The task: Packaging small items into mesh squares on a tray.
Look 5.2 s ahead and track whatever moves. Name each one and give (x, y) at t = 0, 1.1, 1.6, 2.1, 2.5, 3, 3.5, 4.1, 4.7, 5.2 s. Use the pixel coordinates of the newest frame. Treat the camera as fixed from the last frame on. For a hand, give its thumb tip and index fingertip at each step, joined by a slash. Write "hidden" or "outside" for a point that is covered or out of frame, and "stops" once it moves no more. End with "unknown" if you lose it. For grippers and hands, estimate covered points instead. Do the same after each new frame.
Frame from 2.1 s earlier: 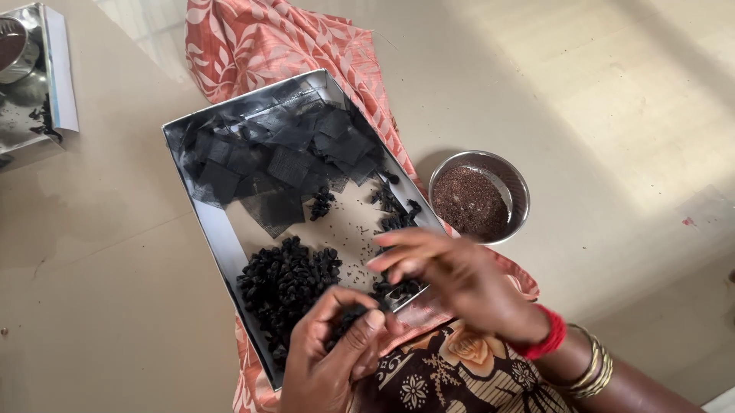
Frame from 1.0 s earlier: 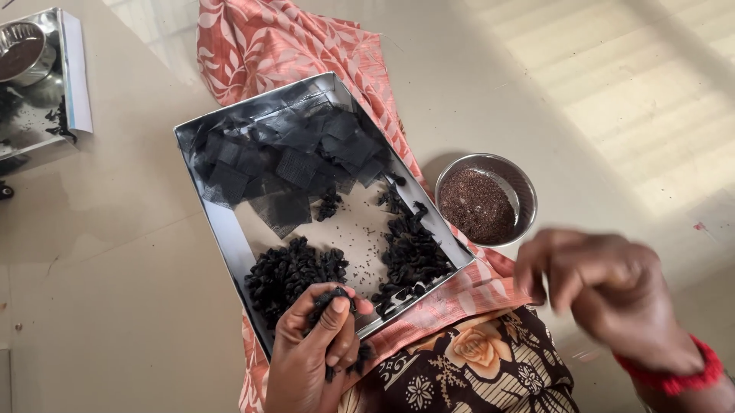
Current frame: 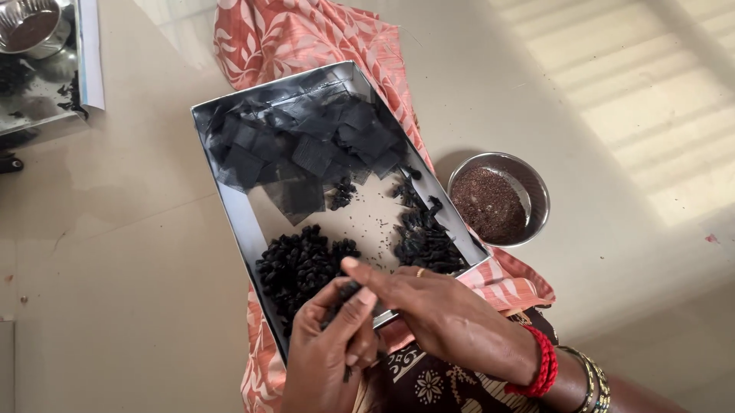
bunch of black mesh bundles: (343, 299) (367, 337) (374, 341) (341, 301) (347, 310) (337, 299) (349, 296) (333, 289) (356, 300) (354, 298)
left hand: (372, 294)/(377, 287) (397, 340)/(396, 335) (402, 342)/(402, 334) (365, 285)/(375, 287) (381, 304)/(388, 302) (368, 293)/(372, 294) (375, 302)/(371, 297) (363, 286)/(362, 287) (385, 301)/(387, 297) (383, 294)/(385, 285)
right hand: (384, 335)/(350, 260) (488, 255)/(467, 227) (399, 277)/(385, 271) (403, 302)/(382, 300) (388, 301)/(381, 275) (392, 299)/(378, 253) (406, 288)/(403, 296) (423, 302)/(418, 315) (417, 280)/(404, 278) (405, 336)/(387, 346)

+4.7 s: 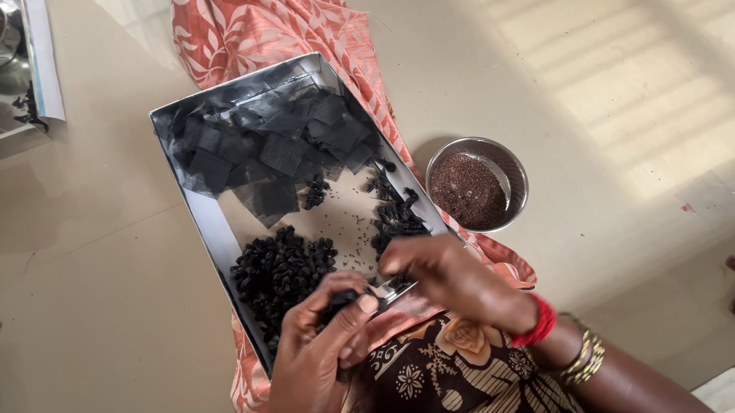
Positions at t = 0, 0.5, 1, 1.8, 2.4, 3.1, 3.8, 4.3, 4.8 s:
bunch of black mesh bundles: (338, 305) (335, 303) (334, 304) (327, 302) (313, 314) (337, 328) (342, 330) (328, 316) (317, 309)
left hand: (367, 304)/(369, 299) (364, 298)/(367, 288) (360, 295)/(360, 290) (339, 294)/(349, 281) (336, 303)/(345, 300) (360, 319)/(366, 321) (370, 321)/(375, 325) (348, 314)/(353, 314) (338, 301)/(345, 302)
right hand: (400, 280)/(386, 279) (388, 339)/(370, 351) (424, 293)/(407, 290) (391, 329)/(346, 327) (559, 235)/(537, 252) (394, 322)/(394, 309) (403, 329)/(408, 321) (376, 360)/(345, 316) (401, 315)/(386, 332)

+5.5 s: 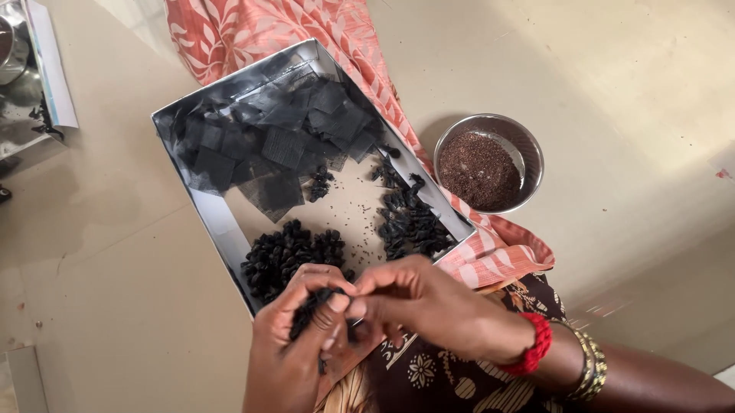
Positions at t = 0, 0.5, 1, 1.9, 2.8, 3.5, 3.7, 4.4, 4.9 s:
bunch of black mesh bundles: (314, 307) (306, 302) (314, 303) (309, 301) (325, 306) (315, 315) (311, 316) (317, 328) (339, 348)
left hand: (344, 299)/(353, 296) (328, 290)/(339, 289) (334, 288)/(345, 289) (329, 289)/(333, 286) (341, 306)/(357, 278) (335, 303)/(341, 297) (327, 303)/(332, 299) (355, 320)/(351, 315) (363, 341)/(362, 341)
right hand: (353, 308)/(348, 322) (402, 274)/(399, 298) (452, 304)/(424, 306) (414, 326)/(380, 321) (379, 333)/(335, 321) (453, 272)/(407, 269) (526, 229)/(523, 250) (591, 233)/(582, 253) (540, 227)/(493, 223)

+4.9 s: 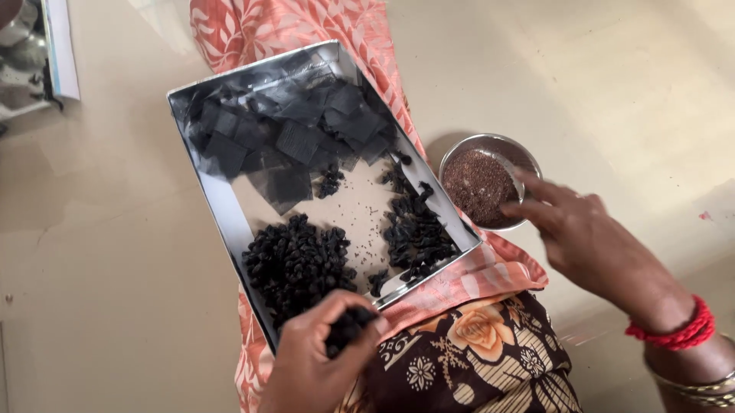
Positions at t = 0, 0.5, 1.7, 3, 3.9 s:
bunch of black mesh bundles: (349, 327) (296, 291) (327, 286) (323, 284) (325, 271)
left hand: (374, 322)/(371, 323) (330, 293)/(337, 285) (355, 280)/(360, 287) (357, 281)/(358, 281) (354, 281)/(348, 276)
right hand: (552, 230)/(505, 222) (380, 278)/(364, 285) (515, 140)/(509, 130) (378, 293)/(369, 255) (387, 280)/(358, 240)

